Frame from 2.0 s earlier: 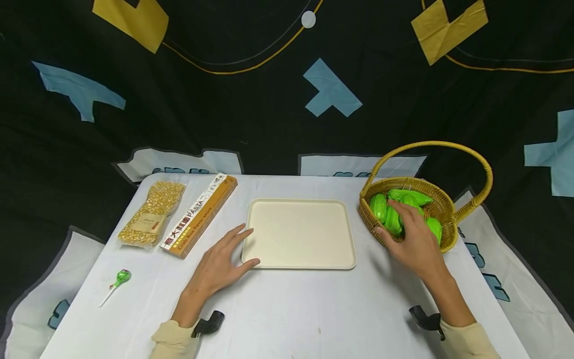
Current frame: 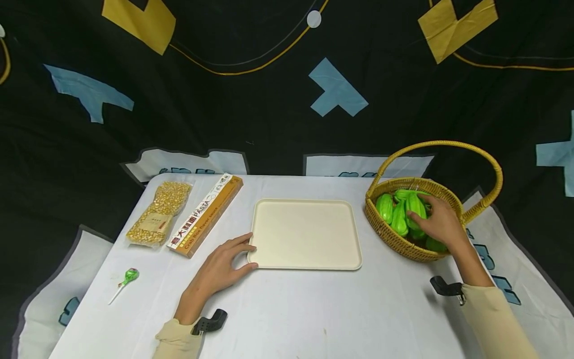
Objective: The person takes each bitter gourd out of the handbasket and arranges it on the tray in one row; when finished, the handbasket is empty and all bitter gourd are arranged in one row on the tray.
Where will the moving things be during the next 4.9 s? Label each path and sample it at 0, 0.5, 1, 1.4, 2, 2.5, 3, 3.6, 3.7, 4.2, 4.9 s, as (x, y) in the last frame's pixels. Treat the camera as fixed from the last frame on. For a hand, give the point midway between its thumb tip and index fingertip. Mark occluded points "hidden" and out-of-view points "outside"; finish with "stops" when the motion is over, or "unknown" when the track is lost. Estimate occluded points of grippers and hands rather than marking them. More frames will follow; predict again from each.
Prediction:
green bitter gourd: (415, 209) (415, 207) (414, 203) (413, 201) (393, 206) (373, 209) (352, 213) (330, 220) (326, 221) (308, 224) (291, 224)
right hand: (405, 204) (407, 202) (406, 198) (404, 197) (387, 202) (366, 206) (345, 211) (322, 218) (318, 219) (299, 222) (282, 219)

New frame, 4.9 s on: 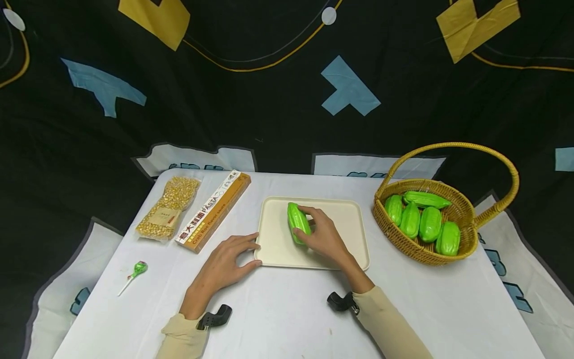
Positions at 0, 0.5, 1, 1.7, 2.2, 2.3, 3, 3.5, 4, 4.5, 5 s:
green bitter gourd: (299, 222) (286, 220) (280, 218) (273, 215) stops
right hand: (290, 218) (277, 215) (270, 214) (265, 210) (265, 209) (265, 209) (277, 208) (295, 206) (315, 201) (332, 200) (350, 200)

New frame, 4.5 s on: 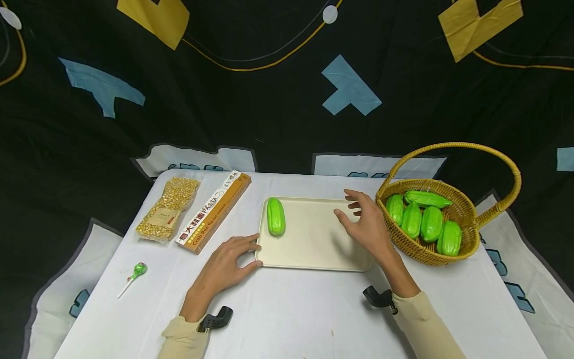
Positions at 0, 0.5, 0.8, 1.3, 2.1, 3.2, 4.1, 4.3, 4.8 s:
right hand: (333, 201) (351, 200) (363, 201) (377, 202) (398, 206) (400, 211) (386, 202) (384, 202) (382, 199)

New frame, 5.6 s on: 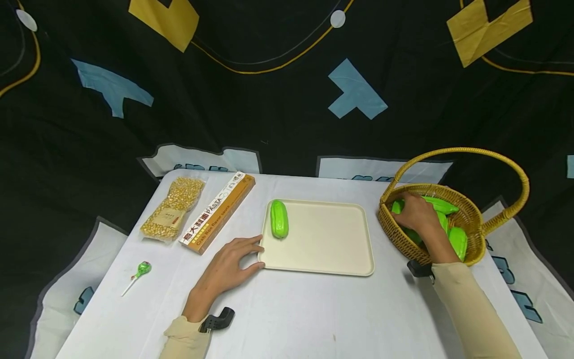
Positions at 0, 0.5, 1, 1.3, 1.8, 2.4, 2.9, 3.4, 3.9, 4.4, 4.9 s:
green bitter gourd: (397, 207) (400, 206) (407, 207) (410, 209) (413, 211) (400, 212) (377, 215) (354, 220) (336, 224) (322, 224) (310, 223)
right hand: (384, 205) (385, 204) (396, 200) (400, 200) (405, 200) (392, 200) (369, 205) (344, 211) (325, 214) (311, 213) (300, 213)

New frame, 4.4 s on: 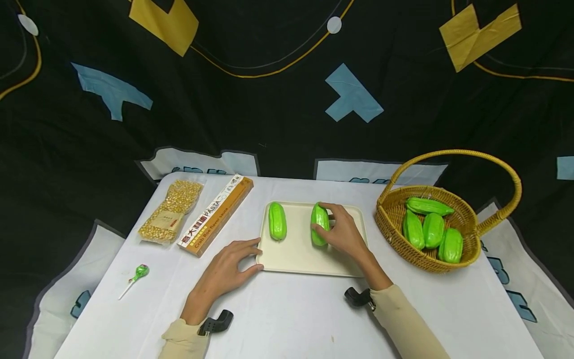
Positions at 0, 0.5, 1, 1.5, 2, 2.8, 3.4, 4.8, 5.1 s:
green bitter gourd: (319, 225) (308, 225) (299, 224) (295, 223) stops
right hand: (309, 215) (298, 215) (289, 213) (284, 212) (283, 212) (298, 211) (313, 212) (369, 209) (379, 208)

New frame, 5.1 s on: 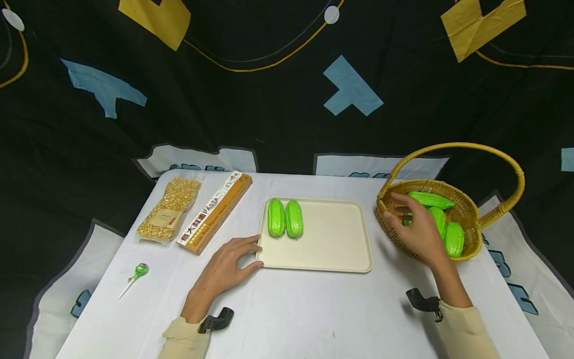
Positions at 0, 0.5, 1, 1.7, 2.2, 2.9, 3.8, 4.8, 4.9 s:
green bitter gourd: (407, 220) (407, 220) (407, 220) (411, 223) (406, 219) (408, 217) (410, 211) (391, 214) (386, 214)
right hand: (380, 204) (394, 206) (404, 208) (402, 211) (394, 214) (397, 213) (402, 203) (383, 206) (378, 207)

